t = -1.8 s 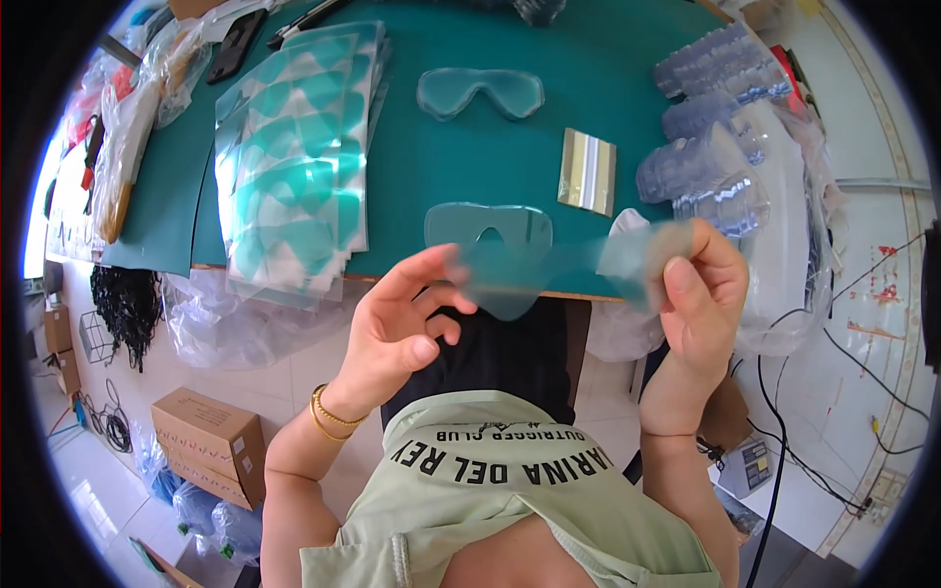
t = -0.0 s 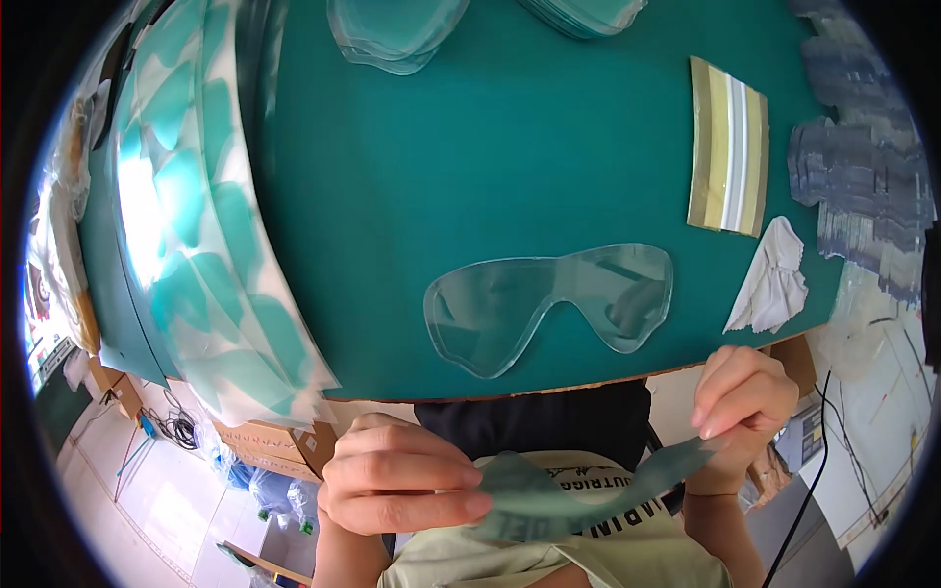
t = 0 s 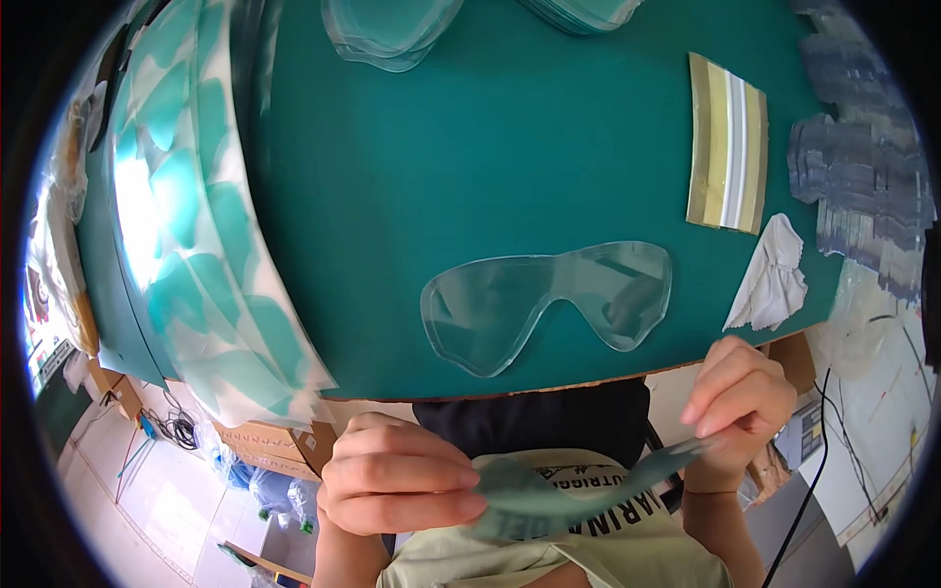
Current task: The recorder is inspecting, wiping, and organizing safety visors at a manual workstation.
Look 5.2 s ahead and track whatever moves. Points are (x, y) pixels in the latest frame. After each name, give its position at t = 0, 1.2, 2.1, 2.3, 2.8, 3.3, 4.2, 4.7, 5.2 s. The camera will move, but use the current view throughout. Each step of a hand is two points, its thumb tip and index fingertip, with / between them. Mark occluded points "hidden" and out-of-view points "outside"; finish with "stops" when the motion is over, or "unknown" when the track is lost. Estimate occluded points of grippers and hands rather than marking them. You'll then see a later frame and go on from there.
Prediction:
visor-shaped protective film: (588, 497) (594, 434) (549, 278) (550, 277) (543, 275) (549, 276) (550, 260) (486, 279) (477, 281)
yellow and white striped squeegee card: (728, 147) (728, 147) (728, 147) (728, 147) (728, 147) (728, 147) (745, 286) (596, 230) (585, 224)
left hand: (484, 499)/(478, 497) (507, 500)/(489, 496) (427, 318)/(378, 257) (425, 318)/(373, 257) unknown
right hand: (677, 447)/(696, 423) (693, 409)/(717, 398) (673, 280)/(677, 300) (672, 281)/(676, 302) (670, 280)/(676, 302) (731, 193)/(767, 185) (730, 302)/(774, 246) (612, 273)/(660, 203) (592, 267)/(644, 208)

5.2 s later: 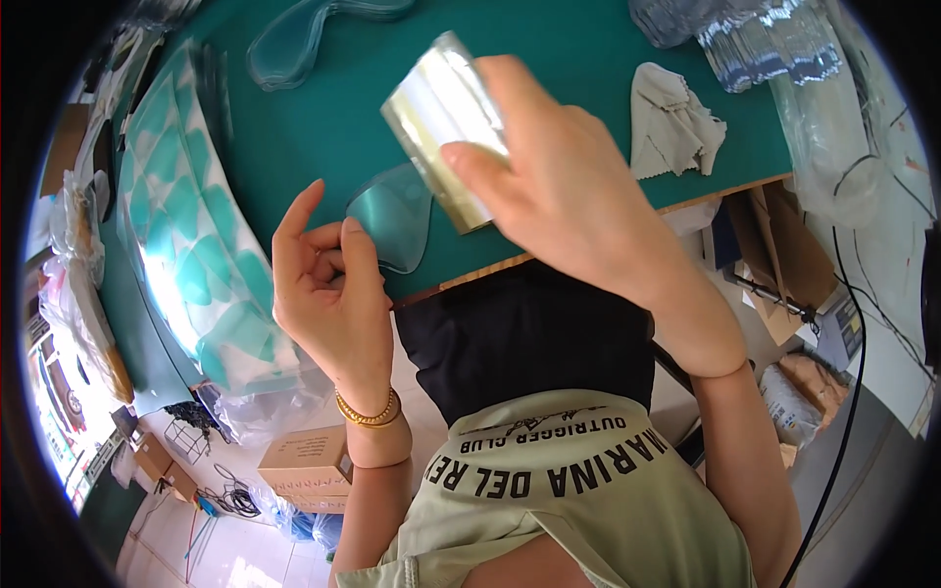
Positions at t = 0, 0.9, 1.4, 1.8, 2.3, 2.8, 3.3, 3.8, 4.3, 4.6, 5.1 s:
visor-shaped protective film: (397, 207) (395, 217) (372, 224) (372, 224) (413, 194) (438, 172) (406, 191) (384, 209) (402, 195) (386, 197) (371, 206)
yellow and white striped squeegee card: (448, 129) (435, 132) (391, 172) (417, 155) (442, 110) (540, 58) (520, 56) stops
left hand: (351, 224)/(322, 189) (356, 236)/(303, 198) (367, 264)/(325, 212) (368, 273)/(331, 223) (374, 259)/(361, 230) (370, 245)/(368, 237) (366, 228)/(363, 234) (369, 230)/(366, 232) (367, 232)/(365, 238) (359, 219)/(357, 230) (358, 213)/(355, 224)
right hand: (466, 157)/(495, 103) (445, 163)/(464, 103) (413, 206)/(430, 138) (428, 182)/(443, 109) (445, 102)/(468, 49) (570, 49)/(588, 10) (441, 172)/(448, 148) (392, 201)/(432, 194) (442, 209)/(420, 165) (424, 213)/(417, 173) (360, 191)/(384, 168)

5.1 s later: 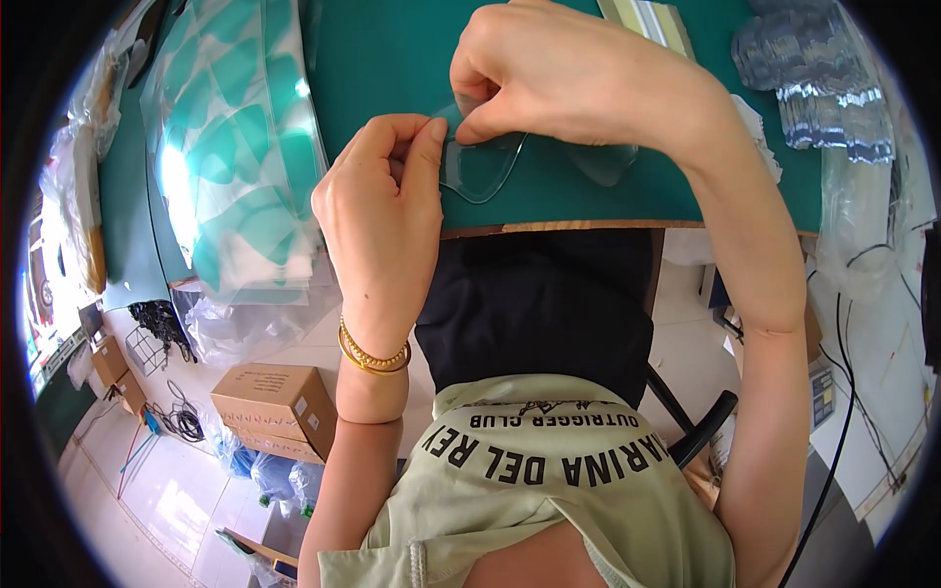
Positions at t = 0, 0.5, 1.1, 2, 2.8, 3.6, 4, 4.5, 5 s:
clear visor lens: (512, 146) (512, 146) (512, 146) (512, 146) (512, 146) (512, 146) (521, 134) (531, 120) (540, 109)
visor-shaped protective film: (459, 123) (473, 122) (522, 111) (529, 119) (467, 168) hidden hidden hidden hidden
yellow and white striped squeegee card: (650, 24) (650, 24) (650, 24) (621, 47) (469, 92) (457, 119) (454, 120) (489, 149) (664, 8)
white wiping cloth: (756, 137) (756, 137) (756, 137) (756, 137) (756, 137) (756, 137) (756, 137) (756, 137) (779, 175)
left hand: (436, 129)/(425, 141) (440, 132)/(431, 141) (433, 127)/(425, 137) (444, 179)/(444, 166) (446, 196)/(459, 176) (439, 211)/(448, 190) (448, 228)/(451, 210) (451, 236)/(453, 217) (516, 137)/(509, 73)
right hand: (472, 96)/(493, 88) (518, 128)/(543, 110) (481, 110)/(497, 122) (636, 37)/(629, 25) (483, 92)/(544, 79) (463, 127)/(534, 104) (459, 126)/(525, 101) (512, 136)/(567, 115) (771, 72)/(758, 100)

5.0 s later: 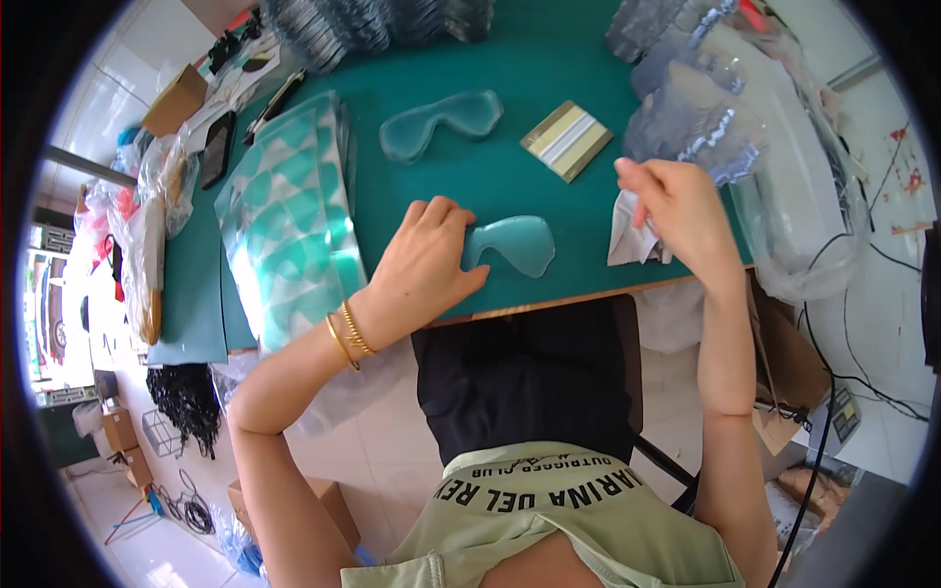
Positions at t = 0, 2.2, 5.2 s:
white wiping cloth: (635, 229) (452, 286) (646, 213)
left hand: (478, 258)/(470, 218) (456, 311)/(430, 252) (242, 351)/(259, 346)
right hand: (632, 160)/(639, 184) (470, 270)/(467, 262) (299, 299)/(293, 290)

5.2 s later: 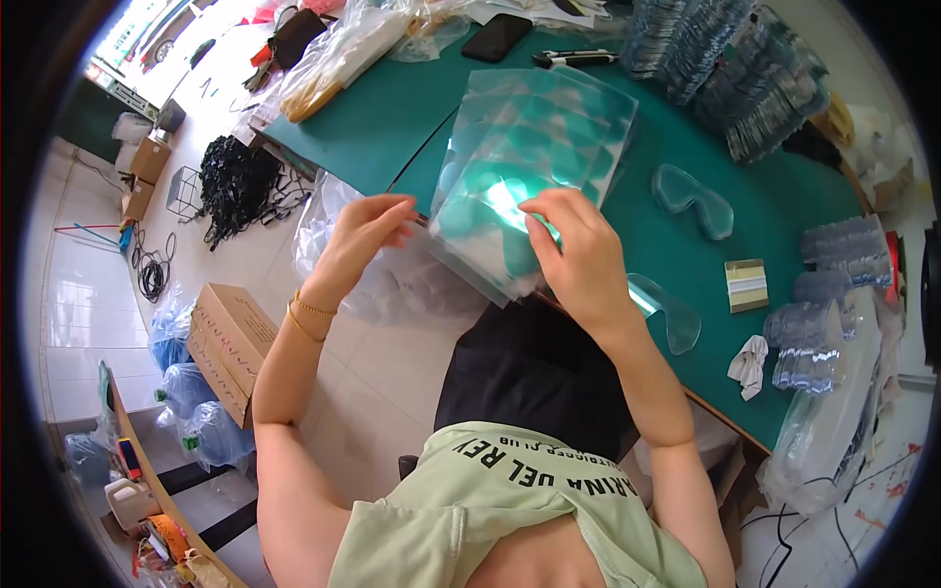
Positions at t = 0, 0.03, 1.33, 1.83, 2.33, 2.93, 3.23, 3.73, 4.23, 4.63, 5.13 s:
visor-shaped protective film: hidden hidden (511, 191) (660, 158) (622, 327) (650, 392) (659, 330) (653, 312) stops
transparent film backing sheet: (532, 165) (532, 165) (528, 144) (522, 176) (562, 177) stops
left hand: (410, 207)/(420, 215) (416, 204)/(424, 210) (468, 189)/(474, 194) (428, 187)/(424, 179) (591, 332)/(572, 316) (618, 352)/(613, 338) (614, 310)/(622, 289) (609, 287)/(612, 258) stops
right hand: (536, 226)/(536, 214) (524, 219)/(523, 206) (475, 199)/(494, 189) (702, 172)/(696, 178) (621, 393)/(670, 364) (713, 381)/(710, 395) (707, 359)/(707, 365) (696, 349)/(695, 358) (694, 347)/(694, 358) (693, 348)/(691, 358) (719, 327)/(721, 340)

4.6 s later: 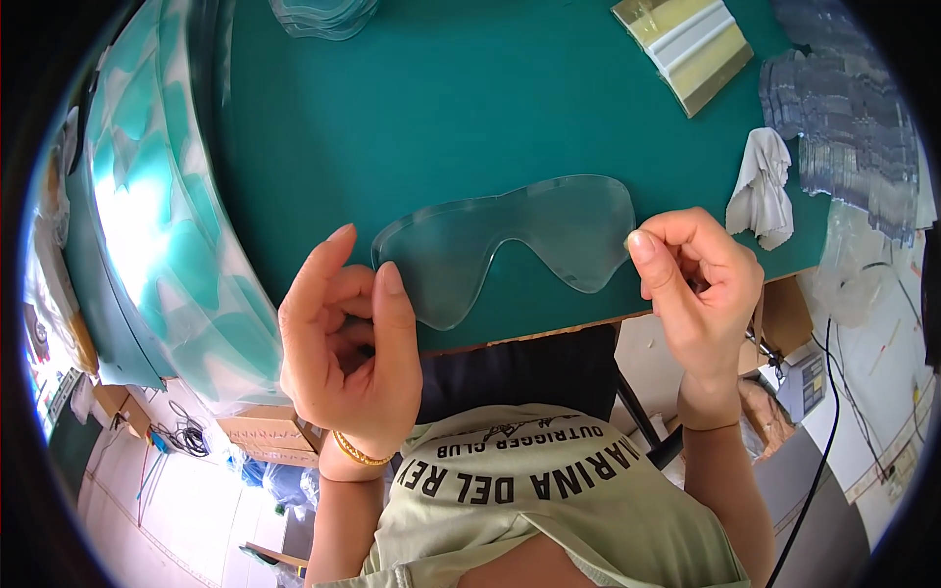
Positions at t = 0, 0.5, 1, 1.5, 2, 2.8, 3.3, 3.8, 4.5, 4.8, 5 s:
clear visor lens: (504, 220) (504, 220) (504, 220) (504, 220) (504, 220) (504, 220) (504, 220) (504, 220) outside outside outside
visor-shaped protective film: (504, 222) (502, 224) (507, 215) (507, 209) (512, 208) (449, 254) (438, 247) (438, 247) hidden hidden hidden
yellow and white striped squeegee card: (685, 43) (685, 43) (654, 56) (667, 205) (726, 177) (531, 159) (497, 159) (713, 81) (702, 51) stops
clear visor lens: hidden hidden hidden hidden hidden hidden hidden hidden (877, 94) hidden (510, 211)
left hand: (386, 273)/(340, 229) (383, 271)/(336, 227) (392, 258)/(347, 213) (397, 251)/(355, 204) (390, 249)/(349, 196) (398, 264)/(327, 203) (392, 295)/(340, 230) (354, 395)/(354, 360) outside unknown
right hand: (635, 237)/(640, 251) (677, 171)/(693, 195) (681, 88)/(732, 59) (670, 216)/(694, 126) (720, 184)/(747, 109) (552, 190)/(602, 158) (505, 186)/(567, 143) (749, 89)/(725, 76) unknown

